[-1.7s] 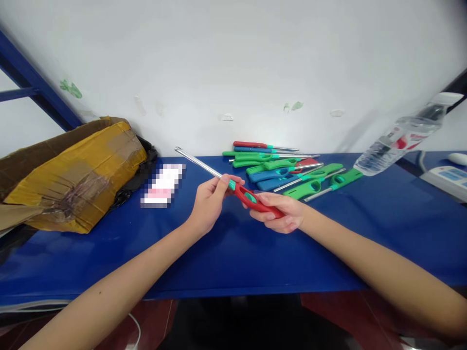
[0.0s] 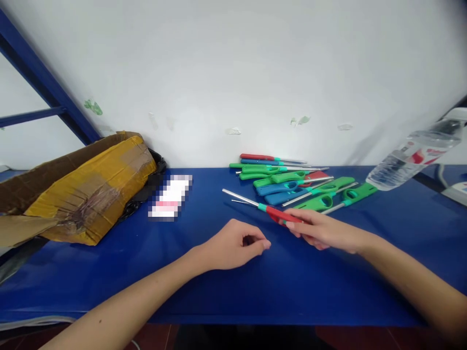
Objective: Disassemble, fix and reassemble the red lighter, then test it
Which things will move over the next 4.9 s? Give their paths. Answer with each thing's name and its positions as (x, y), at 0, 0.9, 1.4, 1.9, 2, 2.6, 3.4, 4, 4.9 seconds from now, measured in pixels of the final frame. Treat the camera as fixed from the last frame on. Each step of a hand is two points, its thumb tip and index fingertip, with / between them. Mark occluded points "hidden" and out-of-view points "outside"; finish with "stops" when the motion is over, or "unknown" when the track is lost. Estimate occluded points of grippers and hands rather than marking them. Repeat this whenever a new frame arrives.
red utility lighter: (273, 212) (276, 210) (276, 209) (271, 198) (265, 197) (249, 200) (249, 203) (254, 192) (244, 204)
left hand: (269, 243)/(268, 252) (274, 247)/(272, 254) (275, 249)/(272, 256) (270, 229)/(266, 211) (266, 221)/(259, 205) (262, 225)/(255, 204) (261, 233)/(257, 207) (261, 213)/(262, 199) (242, 188)/(253, 192)
right hand: (282, 224)/(287, 230) (286, 215)/(283, 223) (284, 211)/(290, 228) (284, 200)/(278, 219) (275, 197)/(276, 230) (259, 216)/(262, 227) (263, 217)/(259, 229) (264, 223)/(252, 203) (262, 209)/(250, 214)

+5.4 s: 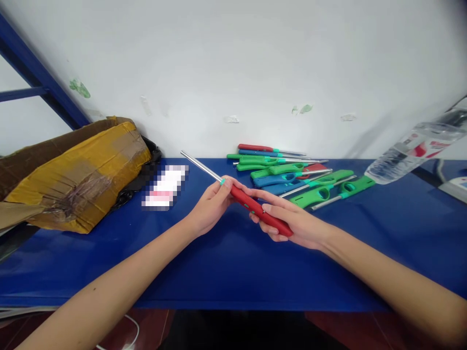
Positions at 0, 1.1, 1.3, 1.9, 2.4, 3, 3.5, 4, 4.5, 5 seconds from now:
left hand: (233, 178)/(241, 189) (235, 183)/(241, 185) (236, 182)/(241, 184) (238, 184)/(243, 186) (237, 184)/(244, 184) (230, 175)/(236, 178) (234, 176)/(243, 189) (237, 178)/(247, 191) (236, 178)/(245, 191) (237, 178)/(241, 192)
right hand: (260, 206)/(245, 191) (262, 200)/(262, 199) (262, 201)/(263, 203) (261, 201)/(262, 200) (261, 202)/(263, 204) (261, 201)/(256, 195) (258, 220)/(242, 205) (251, 220)/(243, 207) (252, 209)/(242, 209) (263, 222)/(271, 234)

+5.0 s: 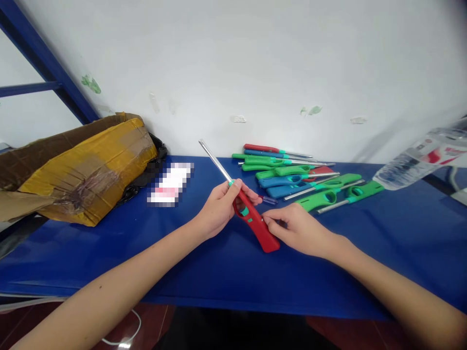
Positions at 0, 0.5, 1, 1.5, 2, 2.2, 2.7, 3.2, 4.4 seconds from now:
red utility lighter: (242, 198) (242, 200) (239, 194) (246, 195) (251, 200) (252, 199) (251, 200) (249, 201) (238, 193)
left hand: (244, 177)/(248, 192) (245, 180)/(247, 195) (234, 172)/(242, 188) (242, 174)/(254, 186) (260, 193)/(260, 204) (261, 196)/(260, 208) (257, 194)/(261, 206) (255, 190)/(260, 207) (249, 196)/(245, 188)
right hand: (268, 223)/(276, 235) (270, 228)/(280, 237) (255, 220)/(243, 208) (254, 212)/(249, 213) (255, 210)/(248, 208) (255, 209)/(249, 211) (256, 209)/(248, 208) (256, 210)/(247, 206) (255, 223)/(241, 209)

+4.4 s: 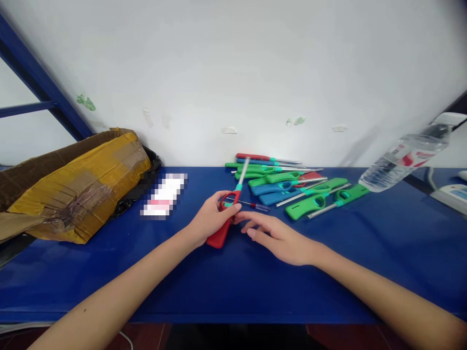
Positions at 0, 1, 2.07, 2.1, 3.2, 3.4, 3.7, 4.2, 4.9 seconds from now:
red utility lighter: (231, 202) (236, 168) (200, 156) (195, 155) (195, 168) stops
small screwdriver with red and blue handle: (252, 205) (253, 204) (251, 204) (251, 204) (250, 203) (252, 200) (251, 199) stops
left hand: (241, 204)/(238, 197) (233, 175)/(240, 162) (209, 151)/(210, 158) (203, 147)/(207, 156) (204, 167)/(202, 166) (221, 178)/(216, 171) (224, 176)/(218, 172) (238, 215)/(237, 202) (238, 224)/(240, 209)
right hand: (247, 231)/(234, 218) (263, 209)/(256, 208) (261, 215)/(252, 208) (261, 215)/(252, 208) (262, 215)/(250, 207) (257, 219)/(248, 206) (251, 223)/(244, 204) (292, 182)/(290, 171) (281, 193)/(278, 183)

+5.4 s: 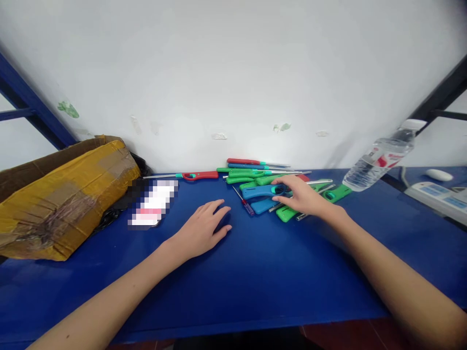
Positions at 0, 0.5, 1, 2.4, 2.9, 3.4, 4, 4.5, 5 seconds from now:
blue utility lighter: (273, 190) (251, 210) (254, 200) (243, 213) (247, 217) stops
left hand: (230, 226)/(232, 210) (230, 229)/(231, 213) (242, 228)/(245, 242) (239, 211)/(242, 229) (262, 271)/(242, 285) (262, 275)/(241, 284) (264, 281)/(242, 290) (264, 283)/(242, 291) (265, 285)/(243, 292)
right hand: (274, 197)/(272, 186) (249, 221)/(236, 208) (246, 219)/(236, 211) (256, 234)/(252, 229) (253, 229)/(261, 239) (256, 227)/(258, 234) (255, 226)/(254, 228) (255, 227)/(256, 234) (254, 228)/(260, 238)

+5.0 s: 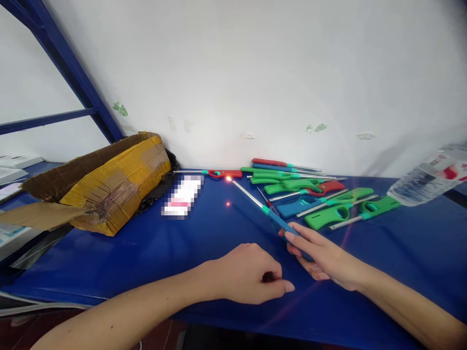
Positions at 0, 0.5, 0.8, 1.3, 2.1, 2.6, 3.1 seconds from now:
blue utility lighter: (274, 217) (275, 215) (274, 216) (270, 210) (253, 214) (254, 220) (253, 224)
left hand: (293, 291)/(267, 293) (291, 290)/(267, 292) (292, 291)/(267, 293) (268, 235)/(262, 243) (255, 228)/(259, 210) (259, 232)/(261, 216) (260, 236)/(257, 220)
right hand: (282, 231)/(286, 242) (284, 230)/(282, 237) (283, 230)/(279, 232) (273, 219)/(271, 226) (269, 218)/(259, 213) (273, 207)/(274, 205) (269, 207)/(274, 207)

